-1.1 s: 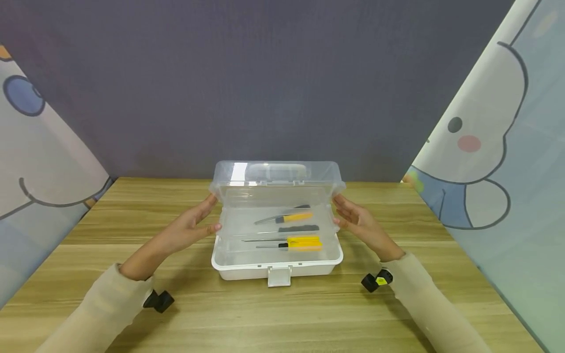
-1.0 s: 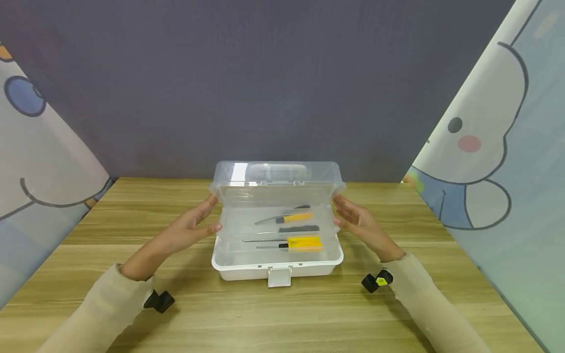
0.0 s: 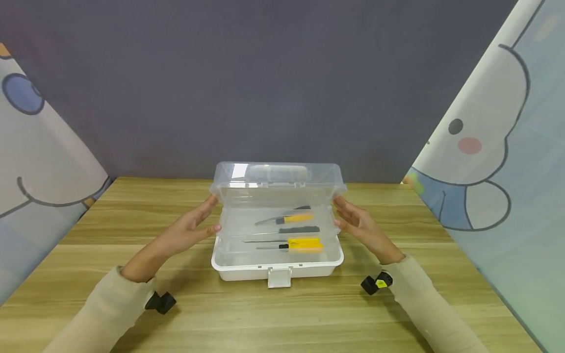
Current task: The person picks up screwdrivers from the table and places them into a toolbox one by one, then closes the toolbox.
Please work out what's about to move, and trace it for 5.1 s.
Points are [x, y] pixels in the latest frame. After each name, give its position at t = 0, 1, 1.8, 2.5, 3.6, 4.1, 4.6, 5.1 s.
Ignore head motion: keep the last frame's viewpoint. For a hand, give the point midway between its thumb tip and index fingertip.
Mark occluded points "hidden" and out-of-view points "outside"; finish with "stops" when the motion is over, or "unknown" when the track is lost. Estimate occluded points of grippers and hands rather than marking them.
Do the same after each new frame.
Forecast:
left hand: [214, 210] [214, 212] [213, 215] [213, 217] [213, 224] [213, 222] [214, 222] [210, 225]
right hand: [337, 210] [337, 212] [339, 215] [340, 216] [343, 218] [342, 218] [343, 218] [341, 222]

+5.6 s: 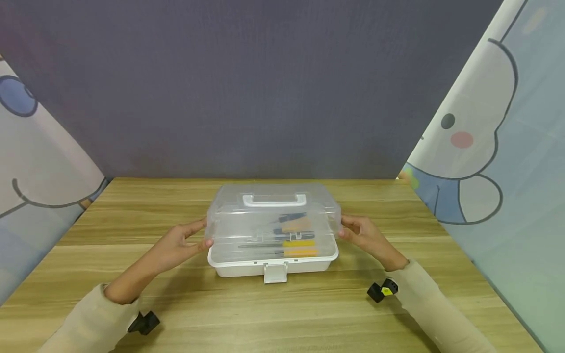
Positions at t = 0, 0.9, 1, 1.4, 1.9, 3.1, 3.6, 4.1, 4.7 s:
left hand: [206, 234] [209, 248] stops
right hand: [333, 226] [333, 242] [333, 242] [333, 241] [332, 241] [333, 238] [342, 228] [333, 239] [300, 282]

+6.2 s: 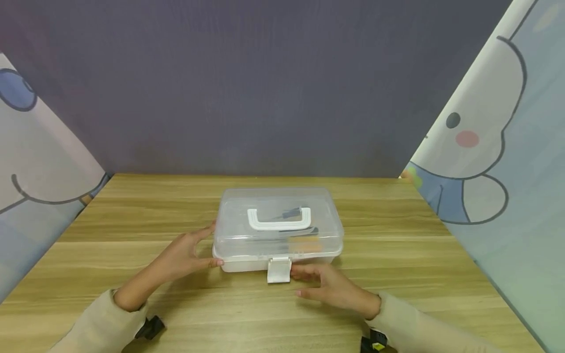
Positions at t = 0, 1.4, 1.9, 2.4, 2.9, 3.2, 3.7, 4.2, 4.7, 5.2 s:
right hand: [290, 286] [292, 274] [291, 265] [289, 263] [291, 267] [291, 269] stops

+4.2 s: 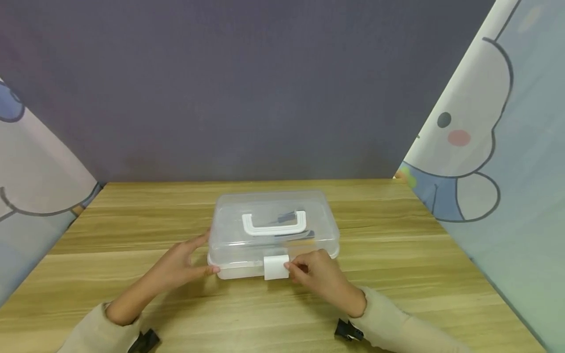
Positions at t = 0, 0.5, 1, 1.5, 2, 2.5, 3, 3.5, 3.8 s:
right hand: [287, 278] [287, 279] [287, 276] [279, 263] [280, 260] stops

